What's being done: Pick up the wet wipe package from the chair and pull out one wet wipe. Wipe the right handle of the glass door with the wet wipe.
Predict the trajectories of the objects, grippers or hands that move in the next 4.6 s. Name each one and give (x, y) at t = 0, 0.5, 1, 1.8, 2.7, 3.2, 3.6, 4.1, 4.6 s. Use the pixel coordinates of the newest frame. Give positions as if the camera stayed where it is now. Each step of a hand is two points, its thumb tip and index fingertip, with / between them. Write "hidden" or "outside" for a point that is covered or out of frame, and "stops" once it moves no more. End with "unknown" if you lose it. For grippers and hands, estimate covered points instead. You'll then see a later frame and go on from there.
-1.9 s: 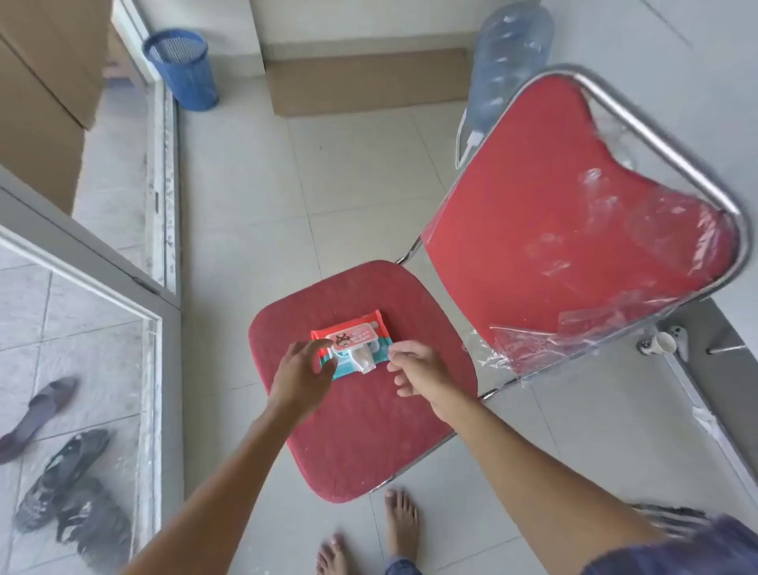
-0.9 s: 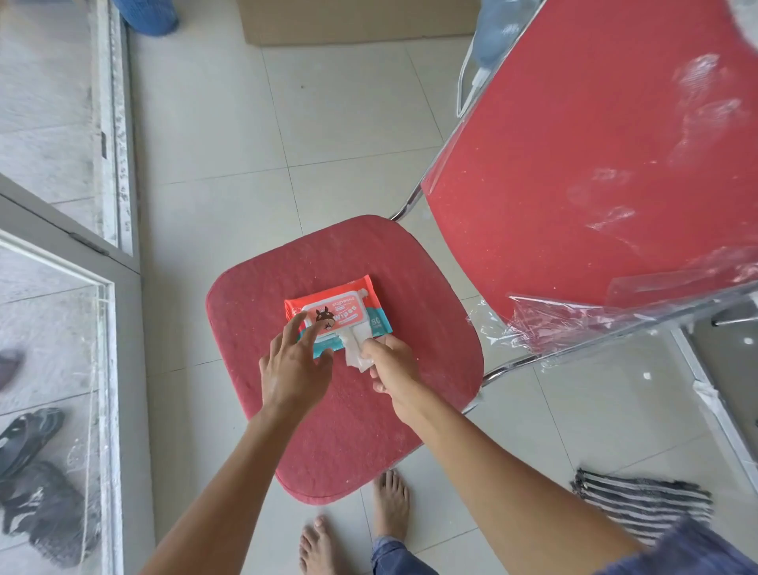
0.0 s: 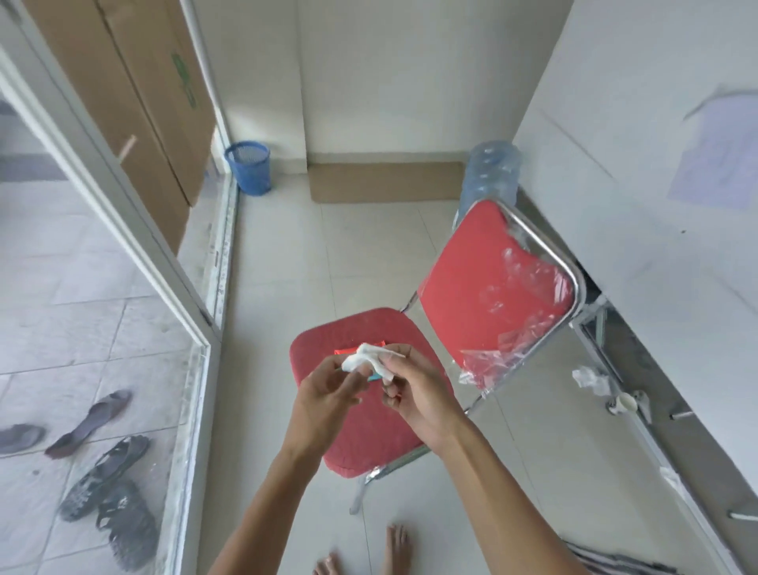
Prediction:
white wet wipe: (368, 359) (348, 520) outside hidden hidden outside outside outside outside
left hand: (367, 367)/(368, 366) (330, 521)/(338, 512) outside unknown
right hand: (380, 361)/(375, 358) (373, 536)/(362, 495) outside unknown

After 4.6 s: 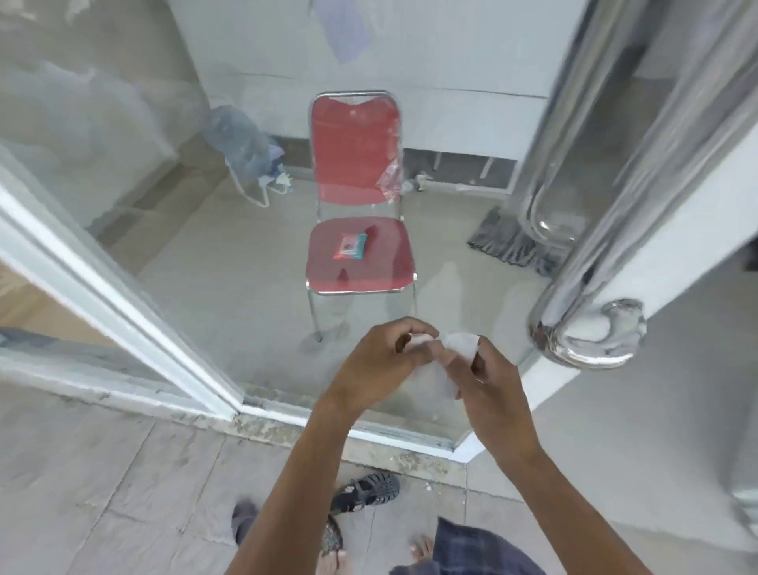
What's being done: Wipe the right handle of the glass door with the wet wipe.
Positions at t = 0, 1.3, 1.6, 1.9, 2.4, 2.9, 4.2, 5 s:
white wet wipe: (447, 356) (580, 424) (648, 399) (661, 348) (637, 325) (629, 317) (634, 363) (624, 332)
left hand: (439, 344)/(440, 340) (585, 406)/(596, 398) (599, 398)/(621, 384) (613, 384)/(627, 376) (594, 386)/(620, 376) (630, 367)/(640, 369) (599, 388)/(603, 387) (586, 396)/(598, 394)
right hand: (444, 347)/(442, 356) (610, 401)/(568, 416) (663, 394)/(649, 407) (686, 348)/(676, 341) (653, 333)/(636, 313) (661, 325)/(638, 308) (651, 352)/(662, 343) (626, 342)/(638, 331)

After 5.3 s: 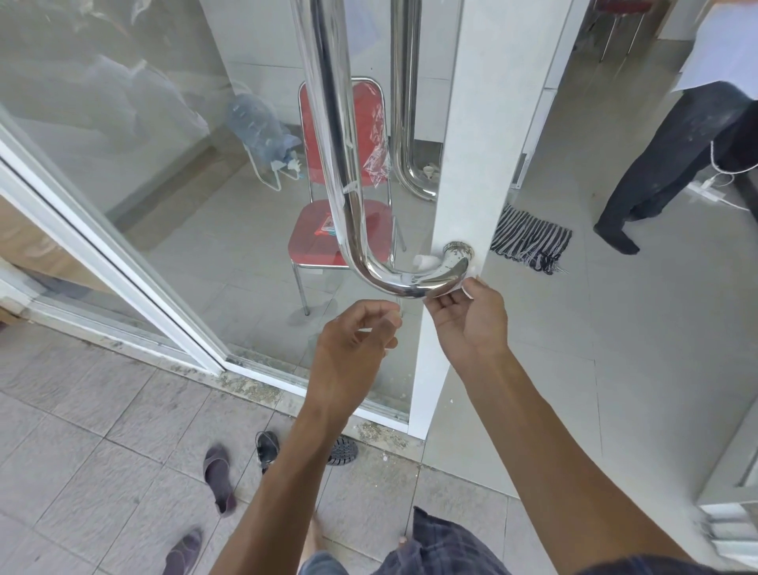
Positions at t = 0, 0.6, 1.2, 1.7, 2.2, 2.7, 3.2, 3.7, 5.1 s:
white wet wipe: (434, 267) (439, 261) (430, 255) (428, 263) (425, 271) (422, 290) (390, 279) (409, 271) (393, 279)
left hand: (390, 312)/(399, 310) (399, 306)/(407, 304) (400, 317)/(410, 317) (396, 324)/(407, 324) (386, 320)/(396, 320) (390, 320)/(401, 317) (373, 310)/(384, 308) (360, 304)/(370, 301) (354, 300)/(365, 299)
right hand: (455, 281)/(453, 268) (461, 260)/(446, 254) (467, 247)/(425, 227) (437, 258)/(423, 270) (452, 265)/(424, 261) (431, 292)/(425, 277) (408, 297)/(407, 276) (425, 281)/(427, 277) (379, 290)/(401, 269)

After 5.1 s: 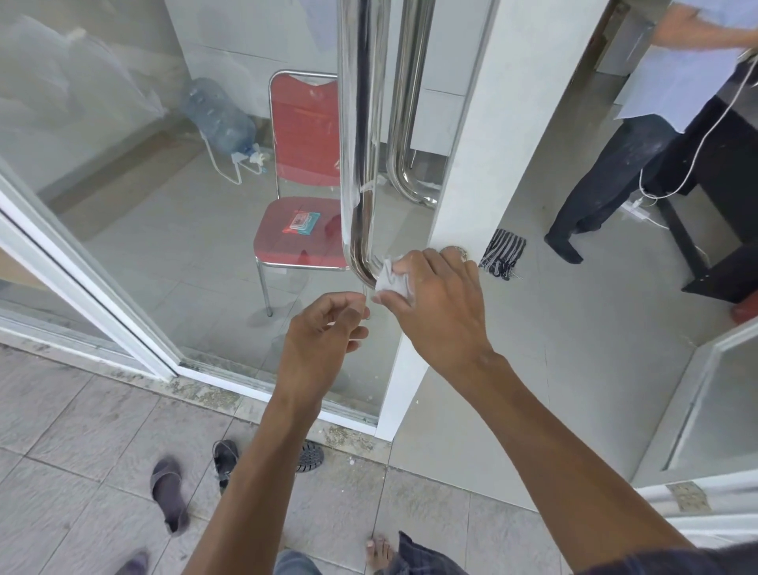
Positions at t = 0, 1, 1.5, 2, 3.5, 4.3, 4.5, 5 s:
white wet wipe: (392, 281) (386, 285) (387, 279) (388, 273) (366, 270) (363, 270) (351, 253) (359, 259)
left hand: (354, 302)/(366, 301) (331, 313)/(341, 312) (326, 310)/(337, 308) (343, 307)/(353, 303) (330, 273)/(342, 270) (320, 273)/(331, 274) (318, 271)/(335, 273) (343, 269)/(367, 250)
right hand: (378, 292)/(400, 272) (395, 308)/(403, 299) (369, 300)/(400, 290) (415, 287)/(384, 266) (386, 270)/(382, 271) (381, 273)/(375, 276) (376, 257)/(373, 258) (367, 280)/(356, 275)

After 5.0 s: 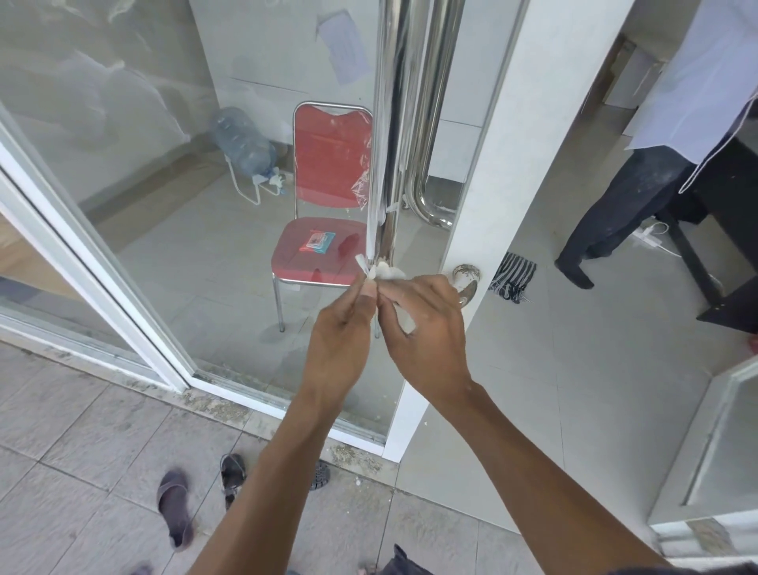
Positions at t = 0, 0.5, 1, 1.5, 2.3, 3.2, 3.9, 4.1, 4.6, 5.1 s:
white wet wipe: (381, 273) (363, 272) (397, 256) (369, 270) (377, 246) (399, 241) (378, 266) (378, 265) (365, 273) (381, 263)
left hand: (367, 281)/(389, 264) (322, 220)/(377, 229) (331, 196)/(390, 229) (342, 243)/(372, 235) (377, 241)/(389, 230) (363, 221)/(394, 235) (398, 255)/(383, 252) (402, 249)/(389, 273) (386, 244)/(374, 237) (337, 242)/(359, 237)
right hand: (388, 292)/(377, 287) (426, 271)/(421, 256) (428, 282)/(421, 262) (429, 281)/(419, 261) (417, 282)/(410, 268) (426, 275)/(423, 259) (423, 270)/(419, 260) (419, 272)/(411, 266) (390, 276)/(391, 282) (381, 265)/(388, 241)

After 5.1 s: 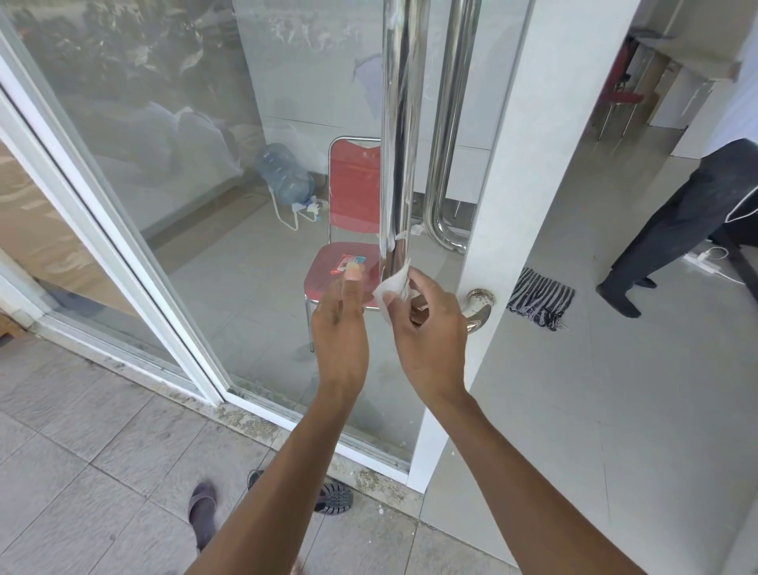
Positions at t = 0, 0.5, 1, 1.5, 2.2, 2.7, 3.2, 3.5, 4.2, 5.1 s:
white wet wipe: (393, 286) (396, 295) (395, 288) (392, 278) (397, 261) (387, 264) (381, 258) (379, 231) (415, 236) (415, 202)
left hand: (349, 267)/(372, 262) (352, 264)/(369, 266) (353, 264)/(371, 265) (360, 253)/(379, 252) (358, 244)/(377, 250) (347, 252)/(365, 254) (347, 257)/(368, 250) (373, 246)/(394, 226) (348, 184)/(411, 220) (335, 158)/(424, 178)
right hand: (393, 288)/(400, 265) (406, 280)/(403, 281) (405, 291)/(400, 288) (409, 270)/(404, 259) (406, 268)/(393, 255) (390, 267)/(378, 258) (389, 253)/(380, 238) (402, 259)/(390, 236) (433, 254)/(422, 231) (440, 218)/(427, 199)

